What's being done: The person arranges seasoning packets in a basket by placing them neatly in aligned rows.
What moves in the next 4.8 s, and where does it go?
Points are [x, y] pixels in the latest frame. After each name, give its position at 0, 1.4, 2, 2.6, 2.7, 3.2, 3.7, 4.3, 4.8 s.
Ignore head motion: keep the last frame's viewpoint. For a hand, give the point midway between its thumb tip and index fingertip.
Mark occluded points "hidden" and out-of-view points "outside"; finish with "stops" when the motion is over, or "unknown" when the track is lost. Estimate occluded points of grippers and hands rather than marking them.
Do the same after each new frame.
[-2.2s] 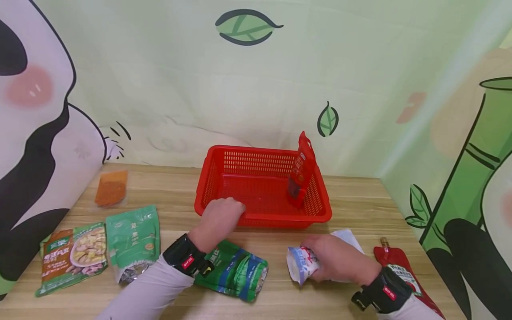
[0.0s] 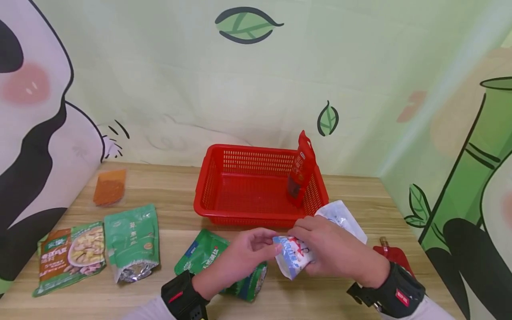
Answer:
white and blue salt pouch: [318, 239] [311, 236] [300, 224] [298, 217] [297, 217] [298, 213] [311, 222] [311, 219] [301, 215]
left hand: [277, 234] [284, 236] [278, 226] [276, 224] [274, 222] [275, 221] [285, 232] [282, 231] [273, 235]
right hand: [288, 249] [279, 246] [278, 235] [302, 226] [309, 226] [313, 216] [306, 209] [303, 204] [293, 201]

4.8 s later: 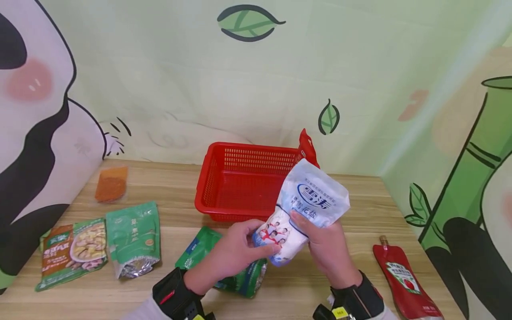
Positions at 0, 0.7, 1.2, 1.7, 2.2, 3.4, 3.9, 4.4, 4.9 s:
white and blue salt pouch: [301, 213] [284, 196] [274, 168] [270, 167] [276, 170] [275, 175] [275, 175] [276, 172] [279, 173]
left hand: [273, 233] [261, 217] [245, 212] [243, 215] stops
right hand: [293, 200] [278, 183] [268, 155] [265, 157] [272, 161] [273, 175] [272, 179] [271, 176] [274, 178]

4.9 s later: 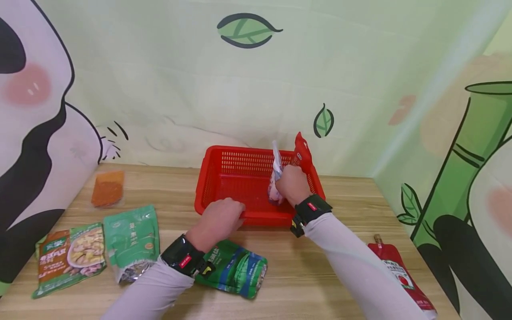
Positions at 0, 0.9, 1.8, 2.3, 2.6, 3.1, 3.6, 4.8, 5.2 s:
left hand: [241, 217] [241, 217] [241, 217] [241, 217] [240, 216] [236, 216] [234, 213] [196, 236] [194, 240]
right hand: [272, 180] [272, 181] [275, 184] [279, 191] [278, 197] [277, 211] [281, 219] stops

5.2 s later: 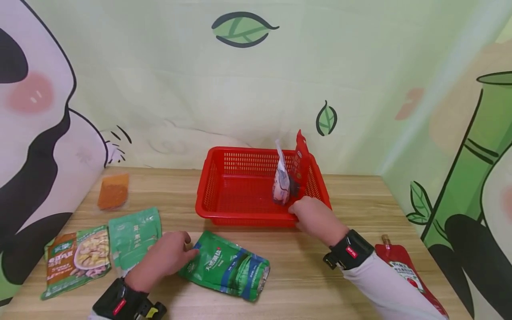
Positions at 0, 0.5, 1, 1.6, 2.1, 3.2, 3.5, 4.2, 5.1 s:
green and blue salt pouch: [226, 268] [225, 267] [226, 267] [227, 265] [228, 264] [235, 241] [236, 242] [241, 239] [250, 239]
left hand: [197, 242] [202, 241] [208, 242] [216, 236] [219, 240] [233, 226] [237, 226] [241, 221] [250, 224]
right hand: [284, 217] [285, 217] [285, 218] [285, 217] [285, 217] [285, 217] [286, 218] [257, 224] [238, 234]

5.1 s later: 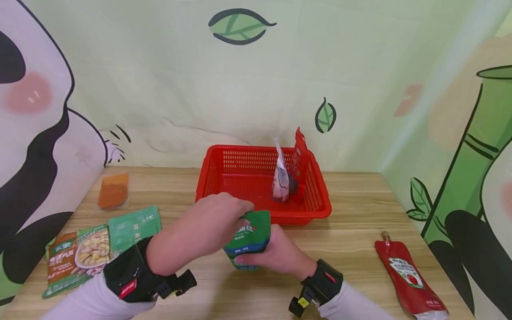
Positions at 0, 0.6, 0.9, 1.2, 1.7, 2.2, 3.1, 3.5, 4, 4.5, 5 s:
green and blue salt pouch: [247, 237] [256, 232] [260, 218] [263, 212] [261, 204] [244, 203] [248, 201] [248, 201] [248, 195] [249, 189] [251, 186]
left hand: [249, 222] [255, 205] [253, 210] [253, 212] [263, 214] [261, 210] [251, 202] [250, 200] [248, 196] [248, 192] [251, 188]
right hand: [237, 232] [244, 225] [251, 215] [253, 212] [250, 214] [240, 217] [237, 222] [253, 216] [280, 208] [282, 214] [285, 214]

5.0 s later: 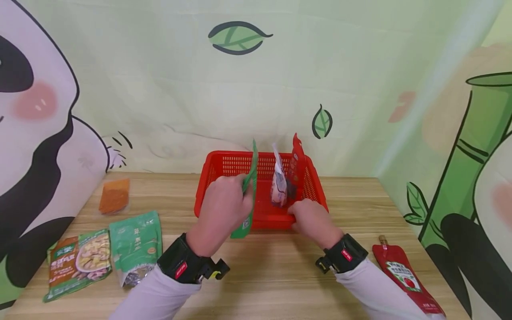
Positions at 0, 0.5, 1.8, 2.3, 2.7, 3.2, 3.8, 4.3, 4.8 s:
green and blue salt pouch: [250, 189] [251, 179] [258, 179] [259, 178] [262, 177] [265, 177] stops
left hand: [249, 191] [251, 180] [257, 171] [260, 171] [263, 171] [265, 171] [266, 175] [269, 179] [268, 186]

